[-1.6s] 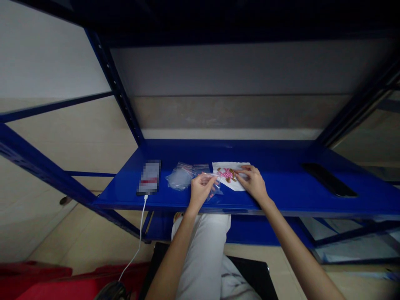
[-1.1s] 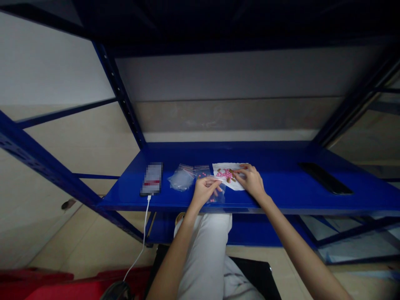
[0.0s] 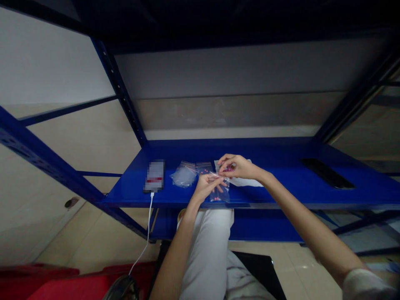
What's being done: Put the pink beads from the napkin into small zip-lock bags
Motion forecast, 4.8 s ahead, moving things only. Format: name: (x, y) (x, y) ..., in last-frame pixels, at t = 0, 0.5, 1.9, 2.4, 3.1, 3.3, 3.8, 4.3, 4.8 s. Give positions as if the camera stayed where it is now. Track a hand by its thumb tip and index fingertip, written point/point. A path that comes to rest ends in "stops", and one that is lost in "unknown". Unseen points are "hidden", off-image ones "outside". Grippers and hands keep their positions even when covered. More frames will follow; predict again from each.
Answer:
small clear zip-lock bag: (219, 190) (219, 176) (214, 185) (217, 188) (217, 192) (216, 191) (215, 189) stops
left hand: (224, 178)/(224, 180) (220, 178)/(218, 181) (216, 173)/(217, 176) (219, 176)/(221, 181) (223, 181)/(224, 187) (223, 181)/(225, 188) (220, 177)/(224, 184) (220, 177)/(221, 186) (220, 177)/(220, 184)
right hand: (222, 175)/(220, 174) (224, 176)/(223, 175) (243, 172)/(240, 171) (236, 167)/(236, 166) (222, 178)/(219, 177) (219, 181)/(217, 181) (227, 163)/(222, 163) (232, 166)/(230, 165) (230, 166)/(230, 167)

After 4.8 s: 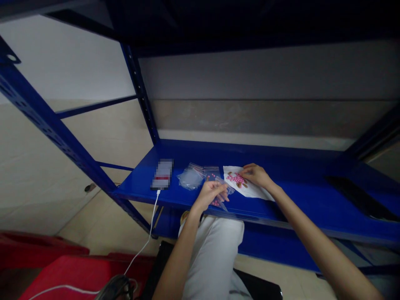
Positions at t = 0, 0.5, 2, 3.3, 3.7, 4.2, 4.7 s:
left hand: (228, 184)/(227, 192) (228, 185)/(228, 190) (226, 183)/(226, 188) (229, 188)/(230, 193) (219, 176)/(225, 180) (222, 180)/(224, 180) (222, 182)/(225, 184)
right hand: (240, 174)/(240, 174) (231, 177)/(230, 176) (252, 174)/(249, 172) (226, 188)/(225, 188) (230, 176)/(225, 174) (231, 183)/(229, 182) (232, 182)/(230, 186)

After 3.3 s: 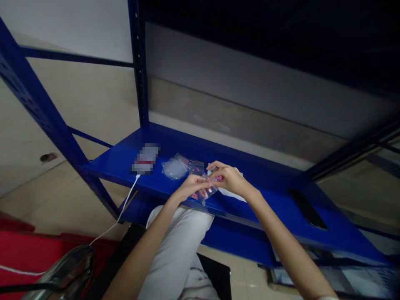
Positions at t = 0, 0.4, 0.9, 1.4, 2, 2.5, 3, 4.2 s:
left hand: (212, 184)/(211, 189) (204, 171)/(209, 176) (207, 175)/(208, 176) (207, 177)/(208, 180) (207, 179)/(207, 180) (207, 181)/(206, 183) (210, 180)/(207, 184) (210, 178)/(208, 188)
right hand: (209, 183)/(208, 183) (215, 173)/(210, 170) (214, 179)/(211, 178) (215, 179)/(212, 182) (214, 179)/(211, 182) (213, 181)/(211, 185) (211, 181)/(209, 184) (214, 179)/(214, 188)

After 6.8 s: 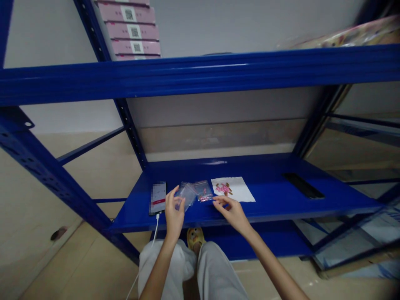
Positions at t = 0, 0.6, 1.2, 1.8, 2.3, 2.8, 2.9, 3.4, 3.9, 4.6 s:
small clear zip-lock bag: (186, 197) (197, 256) (206, 189) (214, 176) (212, 182) (215, 187) (214, 187) (210, 191) (212, 189) (209, 188)
left hand: (184, 198)/(180, 187) (194, 253)/(185, 230) (210, 191)/(209, 202) (217, 181)/(218, 187) (213, 188)/(213, 197) (214, 188)/(213, 199) (213, 188)/(214, 199) (211, 190)/(210, 200) (210, 190)/(210, 199) (208, 191)/(208, 197)
right hand: (215, 202)/(213, 199) (213, 253)/(205, 241) (210, 195)/(206, 189) (217, 182)/(216, 183) (213, 191)/(212, 193) (215, 193)/(212, 193) (215, 193)/(212, 191) (213, 194)/(209, 193) (211, 194)/(210, 196) (212, 191)/(211, 192)

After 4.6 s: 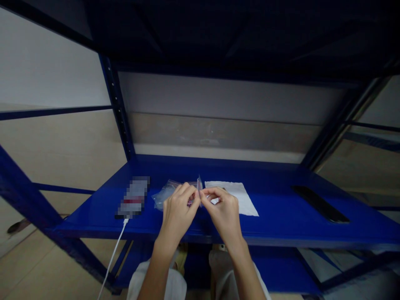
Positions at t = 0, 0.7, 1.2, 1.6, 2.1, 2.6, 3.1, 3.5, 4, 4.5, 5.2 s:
small clear zip-lock bag: (199, 188) (199, 188) (194, 189) (198, 204) (196, 197) (200, 196) stops
left hand: (197, 193)/(196, 201) (196, 195)/(195, 202) (195, 199)/(195, 204) (207, 219)/(207, 195) (199, 205)/(200, 188) (204, 203)/(203, 188) stops
right hand: (202, 193)/(201, 195) (203, 192)/(209, 188) (197, 199)/(189, 188) (194, 213)/(190, 200) (215, 193)/(212, 192) (228, 197)/(227, 195) (226, 199)/(226, 197) (226, 203)/(225, 201) (226, 202)/(225, 201) (221, 192)/(219, 191) (218, 189)/(213, 188)

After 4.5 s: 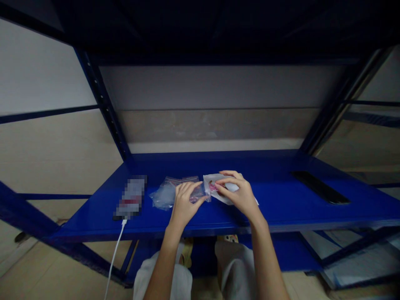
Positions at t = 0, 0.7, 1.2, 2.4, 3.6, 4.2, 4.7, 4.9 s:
right hand: (219, 185)/(217, 184) (215, 183)/(211, 182) (229, 193)/(226, 191) (222, 191)/(223, 190) (226, 189)/(226, 189) (206, 188)/(205, 189) (223, 184)/(220, 181) (226, 191)/(225, 189)

